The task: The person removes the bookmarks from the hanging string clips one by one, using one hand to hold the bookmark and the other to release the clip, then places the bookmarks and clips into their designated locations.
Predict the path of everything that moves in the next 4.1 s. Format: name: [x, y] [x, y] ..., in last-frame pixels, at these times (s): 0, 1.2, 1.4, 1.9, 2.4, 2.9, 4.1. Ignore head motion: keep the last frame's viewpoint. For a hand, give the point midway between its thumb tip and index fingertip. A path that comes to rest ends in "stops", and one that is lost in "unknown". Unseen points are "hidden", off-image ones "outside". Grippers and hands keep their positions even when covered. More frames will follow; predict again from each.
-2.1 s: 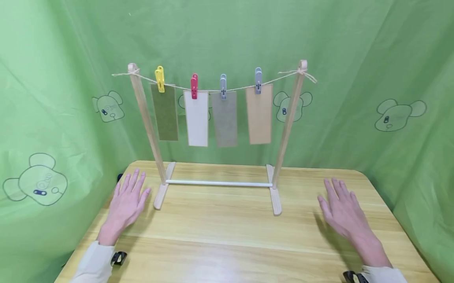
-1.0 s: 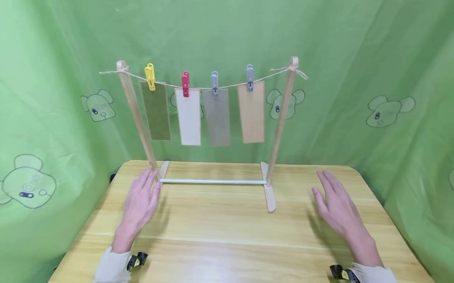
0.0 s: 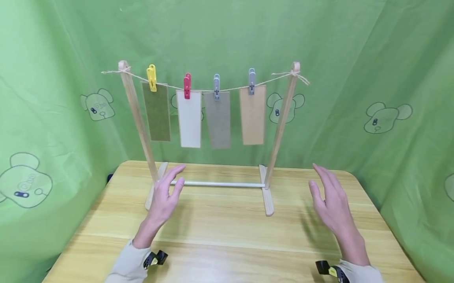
left hand: [196, 171] [227, 158] [230, 157] [236, 154] [243, 149] [248, 146] [257, 142]
right hand: [322, 173] [313, 153] [311, 151] [307, 145] [302, 138] [303, 132] [288, 122]

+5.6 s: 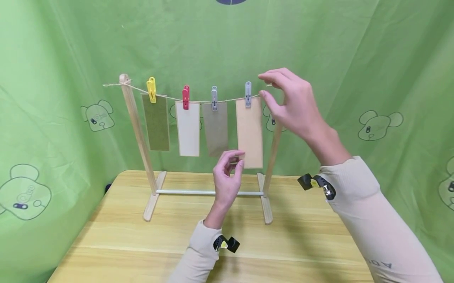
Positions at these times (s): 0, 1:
right hand: [271, 86] [257, 81]

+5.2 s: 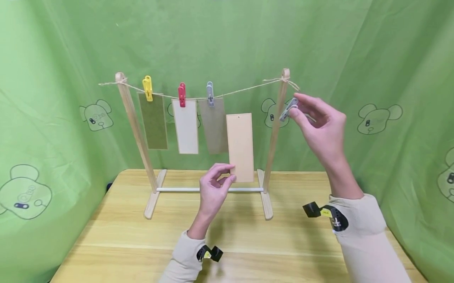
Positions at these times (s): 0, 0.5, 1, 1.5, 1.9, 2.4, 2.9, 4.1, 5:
beige bookmark: [240, 148] [236, 147] [237, 150] [239, 156] [239, 159] [240, 164] [243, 170] [245, 187] [249, 202]
gray-blue clothespin: [288, 109] [294, 122] [301, 138] [307, 153] [312, 161] [312, 163] [313, 167] [306, 175] [303, 181]
left hand: [246, 171] [242, 171] [243, 174] [244, 178] [244, 182] [245, 186] [247, 190] [250, 204] [254, 216]
right hand: [303, 105] [308, 119] [316, 136] [323, 152] [327, 160] [326, 162] [325, 165] [317, 170] [313, 175]

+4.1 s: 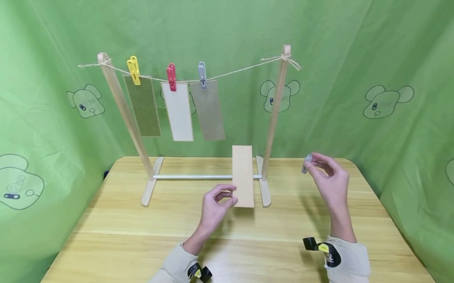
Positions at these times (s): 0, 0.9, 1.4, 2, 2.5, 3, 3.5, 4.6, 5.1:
beige bookmark: [243, 176] [247, 191] [249, 198] [251, 204] [252, 207] stops
gray-blue clothespin: [306, 164] [303, 170] [301, 175] [298, 181] [295, 186] [292, 192] [291, 195] stops
left hand: [248, 194] [252, 206] [254, 212] [256, 218] stops
right hand: [319, 159] [314, 164] [312, 168] [308, 174] [304, 179] [301, 184] [300, 188] [300, 189] [304, 184]

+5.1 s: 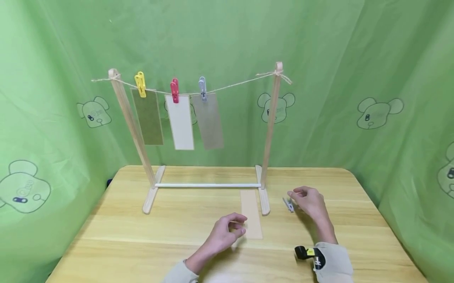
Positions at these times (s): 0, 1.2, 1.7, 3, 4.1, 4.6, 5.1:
left hand: [257, 224] [248, 192] [242, 181] [221, 163] [213, 152] [215, 149] [217, 149]
right hand: [302, 191] [306, 177] [303, 173] [296, 156] [270, 145] [262, 140] [253, 134]

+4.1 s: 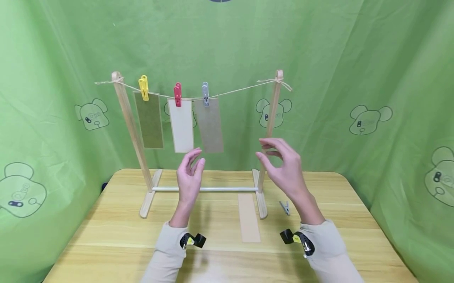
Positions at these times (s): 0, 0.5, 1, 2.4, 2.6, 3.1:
right hand: [269, 148] [262, 144] [254, 138] [229, 95] [225, 88] [217, 83]

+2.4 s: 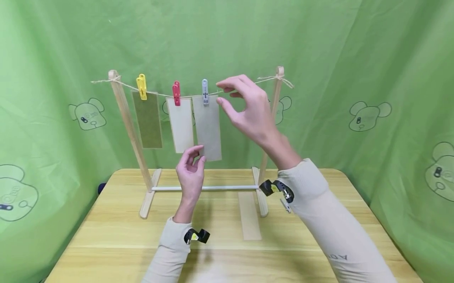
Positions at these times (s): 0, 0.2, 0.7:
right hand: [230, 94] [225, 86] [217, 81]

